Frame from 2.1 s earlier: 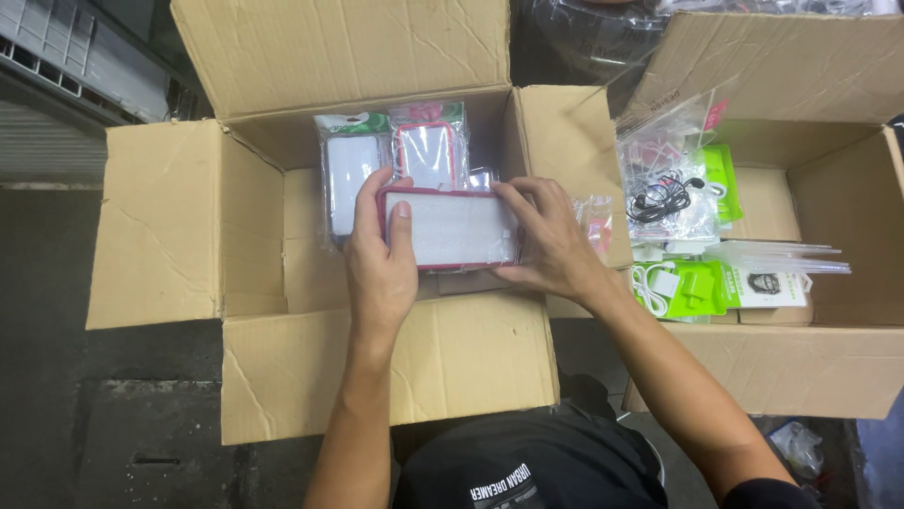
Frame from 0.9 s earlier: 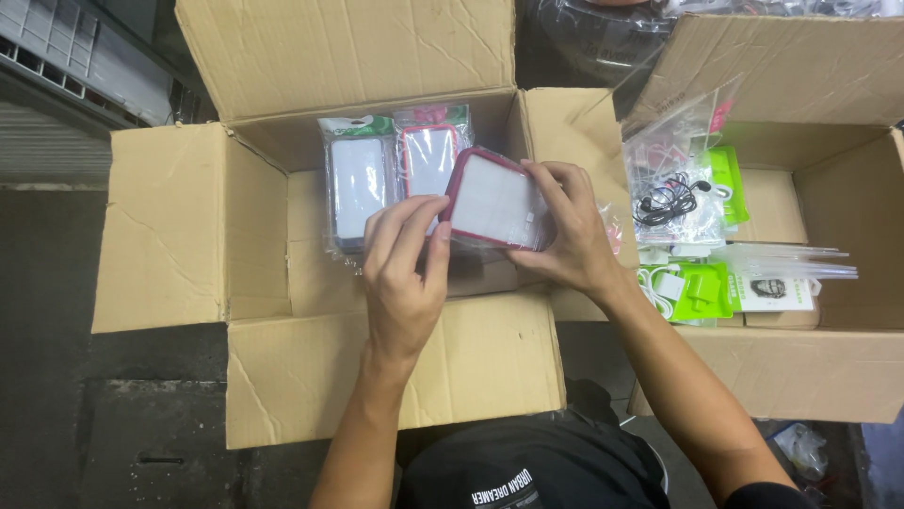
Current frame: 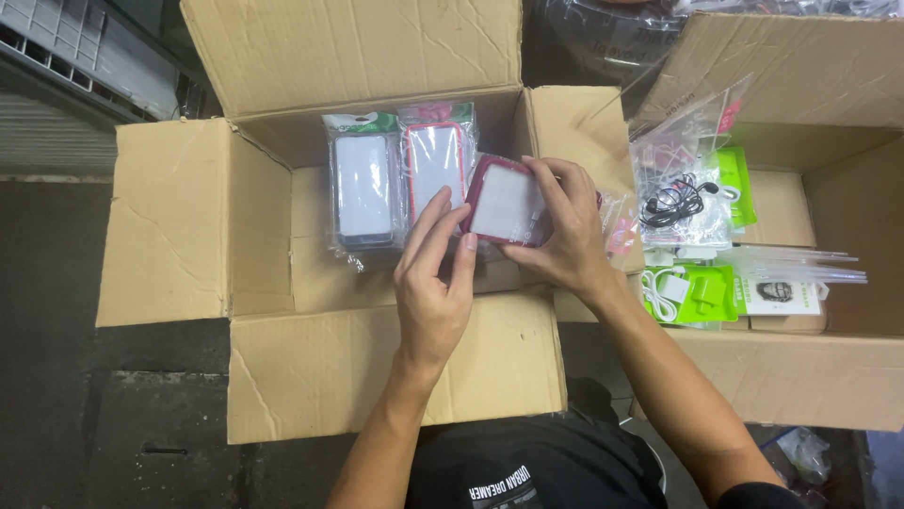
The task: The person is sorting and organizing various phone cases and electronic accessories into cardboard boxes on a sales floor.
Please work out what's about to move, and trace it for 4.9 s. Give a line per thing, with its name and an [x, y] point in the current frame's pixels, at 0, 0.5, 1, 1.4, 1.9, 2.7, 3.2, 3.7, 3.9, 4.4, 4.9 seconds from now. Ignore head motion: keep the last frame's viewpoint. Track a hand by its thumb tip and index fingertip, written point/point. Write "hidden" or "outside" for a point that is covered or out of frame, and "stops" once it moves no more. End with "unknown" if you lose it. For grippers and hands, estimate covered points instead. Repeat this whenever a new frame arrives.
maroon-edged phone case: [523, 205] [532, 202] [534, 207] [533, 216] [524, 246] [519, 263] [515, 258] [505, 253] [484, 264] [481, 278] [486, 283]
clear plastic sleeve with pink tab: [548, 212] [545, 209] [549, 214] [544, 220] [528, 250] [521, 272] [516, 269] [508, 263] [485, 276] [482, 287] [487, 291]
left hand: [468, 235]/[464, 206] [478, 232]/[479, 203] [467, 216]/[460, 197] [461, 209]/[456, 206] [456, 203]/[457, 204] [462, 181]/[456, 170] [486, 198]/[475, 178] [465, 202]/[421, 155] [461, 205]/[454, 173] [444, 205]/[448, 183] [455, 201]/[454, 186]
right hand: [506, 244]/[529, 158] [503, 238]/[526, 150] [497, 247]/[496, 170] [500, 250]/[495, 180] [485, 269]/[503, 191] [490, 203]/[509, 191] [495, 187]/[514, 179] [509, 187]/[528, 137] [508, 196]/[505, 187] [499, 203]/[487, 180] [492, 204]/[488, 191]

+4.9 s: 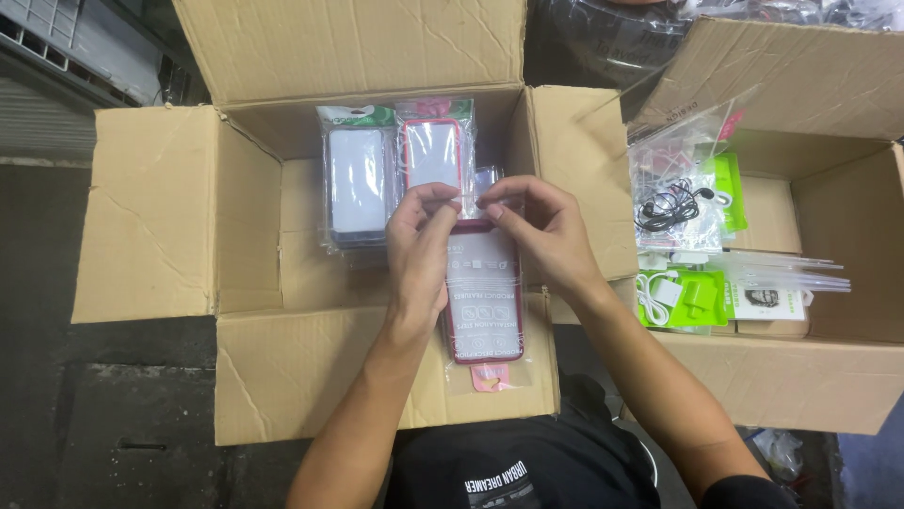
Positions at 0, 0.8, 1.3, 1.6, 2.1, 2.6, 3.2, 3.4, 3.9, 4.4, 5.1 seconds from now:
maroon-edged phone case: [483, 291] [498, 287] [499, 292] [492, 293] [488, 295] [480, 293] [492, 289] [494, 287] [496, 281] [490, 266] [488, 267]
clear plastic sleeve with pink tab: [484, 300] [501, 297] [502, 302] [495, 305] [491, 306] [483, 304] [497, 299] [499, 297] [500, 289] [493, 279] [490, 280]
left hand: [454, 207]/[454, 191] [459, 216]/[464, 203] [454, 234]/[459, 220] [445, 235]/[454, 222] [444, 235]/[453, 221] [438, 228]/[445, 219] [441, 218]/[435, 213] [466, 236]/[465, 221] [476, 235]/[468, 211] [473, 225]/[454, 184] [460, 232]/[450, 186]
right hand: [492, 212]/[488, 199] [495, 218]/[498, 203] [497, 224]/[512, 189] [502, 225]/[497, 213] [523, 209]/[507, 197] [499, 240]/[498, 219] [502, 234]/[506, 230] [503, 231]/[503, 227] [488, 226]/[482, 208] [497, 216]/[492, 193] [516, 223]/[504, 201]

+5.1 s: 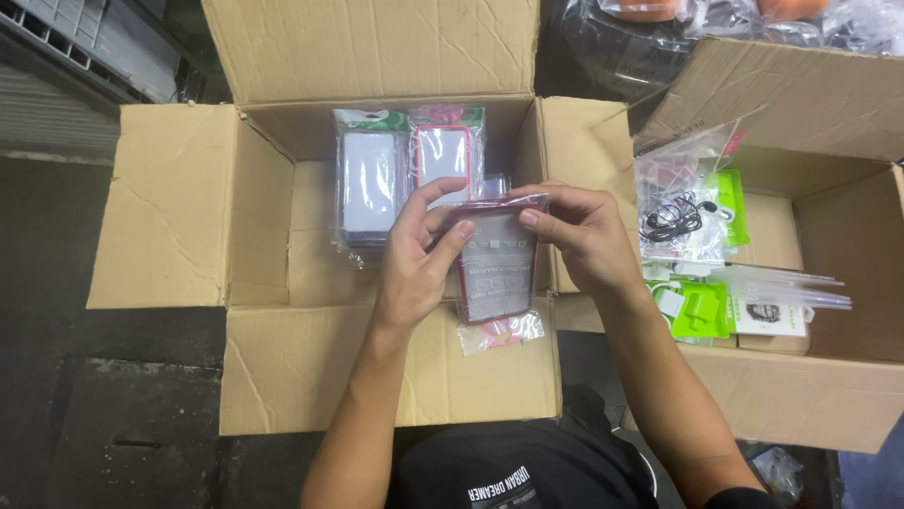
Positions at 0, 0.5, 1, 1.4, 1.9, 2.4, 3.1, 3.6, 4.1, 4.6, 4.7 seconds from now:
maroon-edged phone case: [497, 262] [471, 257] [443, 188] [408, 118] [355, 162] [374, 177] [386, 185] [384, 186] [386, 187] [370, 186] [366, 186]
clear plastic sleeve with pink tab: [499, 274] [470, 268] [436, 192] [399, 110] [356, 153] [377, 171] [388, 179] [386, 180] [388, 182] [372, 181] [367, 181]
stack of bagged cases with a navy case: [370, 182] [370, 182] [370, 182] [370, 182] [370, 182] [370, 182] [377, 192] [379, 195] [383, 197] [371, 195] [367, 195]
stack of bagged cases with a red case: [444, 161] [444, 161] [444, 161] [444, 161] [444, 161] [444, 161] [412, 166] [409, 166] [422, 174] [401, 173] [397, 173]
left hand: [471, 226]/[463, 181] [458, 210]/[450, 170] [420, 179]/[383, 131] [388, 192]/[362, 159] [333, 178]/[334, 154] [357, 188]/[342, 166] [374, 186]/[362, 182] [374, 184]/[353, 182] [373, 186]/[377, 195] [355, 184]/[363, 195] [352, 184]/[335, 187]
right hand: [526, 220]/[515, 199] [520, 226]/[505, 178] [511, 170]/[511, 147] [456, 181]/[454, 152] [390, 211]/[393, 186] [392, 220]/[406, 205] [417, 195]/[482, 141] [426, 177]/[469, 143] [454, 154]/[450, 175] [427, 164]/[440, 178] [421, 166]/[436, 183]

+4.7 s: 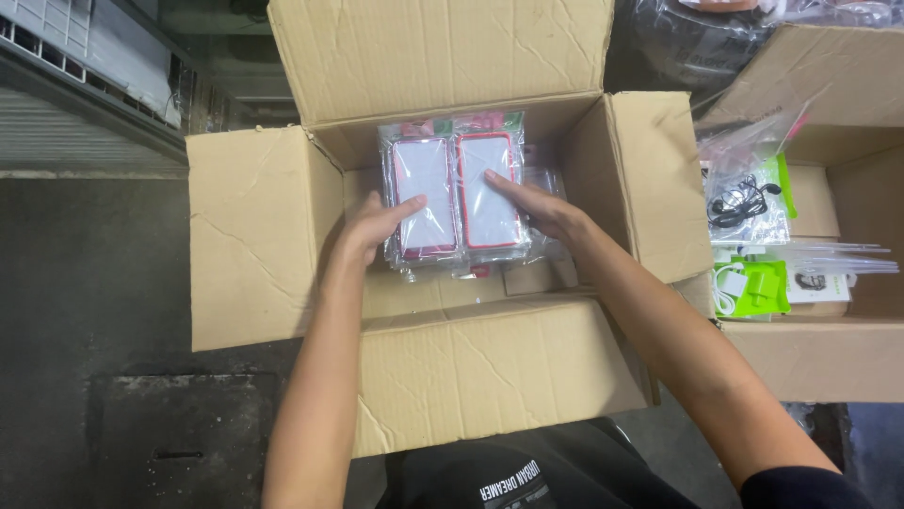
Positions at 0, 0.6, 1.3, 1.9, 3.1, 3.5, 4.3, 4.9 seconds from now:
maroon-edged phone case: [424, 197] [377, 200] [366, 205] [366, 205] [366, 205] [361, 198] [364, 190] [366, 200]
clear plastic sleeve with pink tab: [422, 191] [377, 195] [366, 199] [366, 199] [366, 199] [361, 192] [363, 184] [364, 193]
stack of bagged cases with a navy case: [421, 205] [377, 208] [371, 221] [370, 213] [361, 212] [361, 207] [364, 198] [367, 209]
stack of bagged cases with a red case: [490, 191] [444, 196] [436, 198] stops
left hand: [424, 199]/[393, 200] [405, 215]/[382, 183] [440, 300]/[427, 302] [418, 297]/[419, 288] [451, 265]/[451, 248] [365, 267]/[381, 206] [402, 280]/[394, 195] [522, 246]/[522, 209]
right hand: [489, 175]/[491, 187] [442, 180]/[457, 192] [436, 181]/[461, 201] [441, 183]/[460, 194] [446, 179]/[493, 133] [456, 260]/[422, 197] [441, 264]/[426, 186] [546, 243]/[546, 220]

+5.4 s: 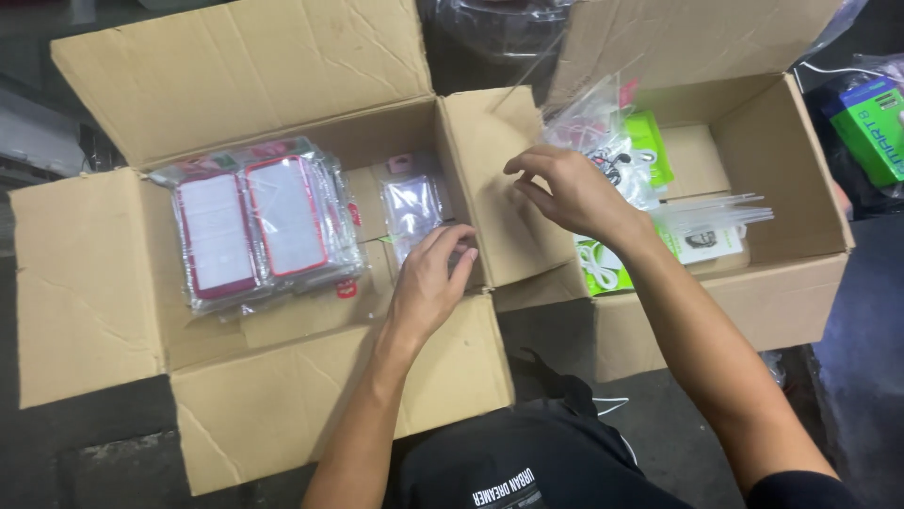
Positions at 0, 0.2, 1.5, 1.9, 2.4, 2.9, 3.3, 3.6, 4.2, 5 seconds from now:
empty clear sleeve with pink tab: [588, 124] [588, 124] [597, 149] [609, 143] [567, 127] [473, 202] [424, 216] [378, 204] [391, 226] [404, 218]
empty clear sleeve with pink CASE label: [592, 120] [592, 120] [602, 146] [616, 139] [599, 154] [523, 194] [481, 207] [475, 186] [462, 219] [476, 198]
left hand: [472, 251]/[470, 232] [492, 242]/[488, 224] [601, 190]/[609, 130] [620, 194]/[617, 125] [588, 207]/[588, 179] [512, 218]/[506, 200] [431, 236]/[430, 224] [391, 244]/[381, 217] [418, 269]/[414, 258] [432, 256]/[428, 240]
right hand: [520, 188]/[511, 171] [569, 156]/[567, 131] [639, 144]/[630, 158] [645, 157]/[633, 161] [618, 191]/[616, 180] [577, 200]/[594, 140] [515, 209]/[511, 200] [500, 188]/[495, 179] [480, 212]/[475, 205] [507, 223]/[507, 206]

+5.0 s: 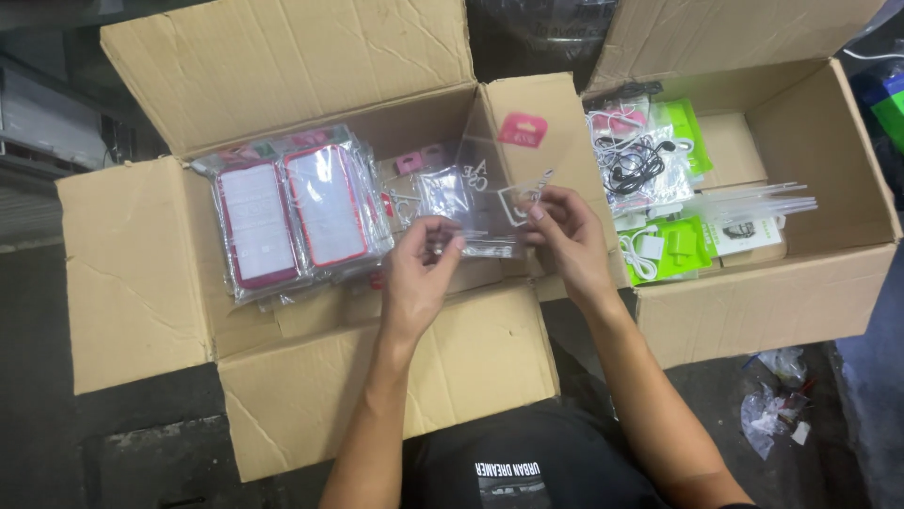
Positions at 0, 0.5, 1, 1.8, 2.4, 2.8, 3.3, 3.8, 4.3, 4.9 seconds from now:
empty clear sleeve with pink CASE label: [503, 187] [526, 186] [547, 210] [575, 222] [567, 196] [571, 187] [572, 213] [567, 227] [540, 217] [549, 230]
left hand: [462, 244]/[458, 228] [524, 250]/[542, 226] [557, 253]/[577, 229] [585, 231]/[563, 212] [503, 221]/[500, 210] [495, 227]/[493, 204] [515, 224]/[517, 205] [531, 234]/[530, 220] [482, 227]/[471, 208] [528, 244]/[520, 238]
right hand: [537, 212]/[537, 195] [581, 224]/[541, 213] [578, 227]/[556, 205] [576, 232]/[568, 219] [635, 181]/[621, 191] [635, 176]/[667, 152] [580, 258]/[613, 148] [561, 261]/[560, 154] [568, 251]/[549, 165] [578, 258]/[551, 178]

